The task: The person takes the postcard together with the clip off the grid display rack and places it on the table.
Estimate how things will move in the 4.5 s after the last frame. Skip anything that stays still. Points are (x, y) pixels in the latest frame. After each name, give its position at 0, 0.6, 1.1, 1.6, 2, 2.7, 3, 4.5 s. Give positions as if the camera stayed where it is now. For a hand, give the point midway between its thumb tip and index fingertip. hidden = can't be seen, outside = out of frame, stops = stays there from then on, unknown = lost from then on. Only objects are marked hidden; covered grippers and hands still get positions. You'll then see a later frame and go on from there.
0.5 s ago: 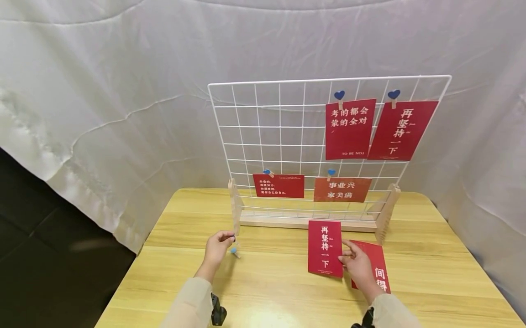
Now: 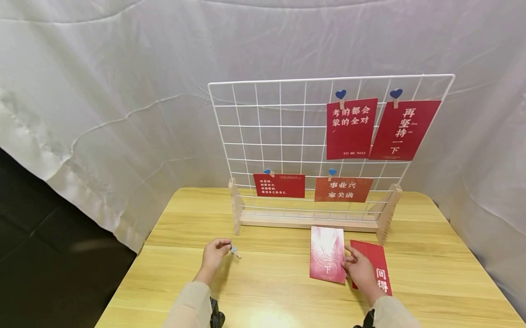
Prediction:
dark blue heart clip: (231, 248) (229, 256) (229, 261) (228, 261) (227, 260) (226, 259) (226, 259) hidden
left hand: (232, 244) (230, 251) (229, 255) (228, 255) (225, 253) (234, 236) (241, 228) (298, 161)
right hand: (346, 254) (347, 257) (348, 259) (348, 259) (349, 260) (349, 245) (352, 236) (362, 174)

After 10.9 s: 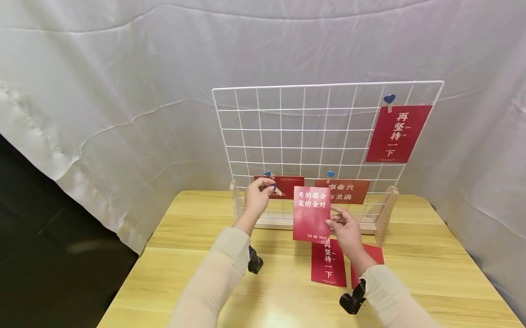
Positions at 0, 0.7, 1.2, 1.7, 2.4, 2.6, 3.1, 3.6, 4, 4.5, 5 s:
red postcard with text 考的都会 蒙的全对: (312, 214) (306, 233) (298, 243) (297, 250) (293, 255) (293, 256) stops
dark blue heart clip: (276, 190) (258, 214) (247, 228) (236, 244) (224, 264) (223, 268) (223, 275) stops
left hand: (276, 185) (261, 211) (250, 226) (237, 241) (226, 262) (224, 265) (221, 271) (220, 269) (220, 268) (217, 266) (227, 250)
right hand: (329, 213) (322, 231) (314, 240) (312, 245) (309, 249) (309, 250) (310, 252) (312, 253) (312, 253) (313, 254) (318, 247)

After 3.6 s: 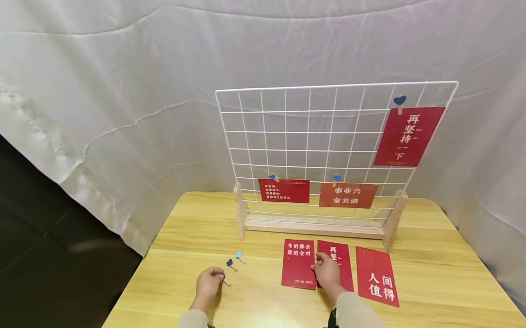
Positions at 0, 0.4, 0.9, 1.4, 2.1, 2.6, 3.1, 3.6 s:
left hand: (223, 274) (224, 273) (220, 270) (230, 254) (259, 220) (284, 192) (313, 160) unknown
right hand: (317, 258) (317, 259) (318, 259) (323, 252) (341, 227) (359, 207) (388, 185) unknown

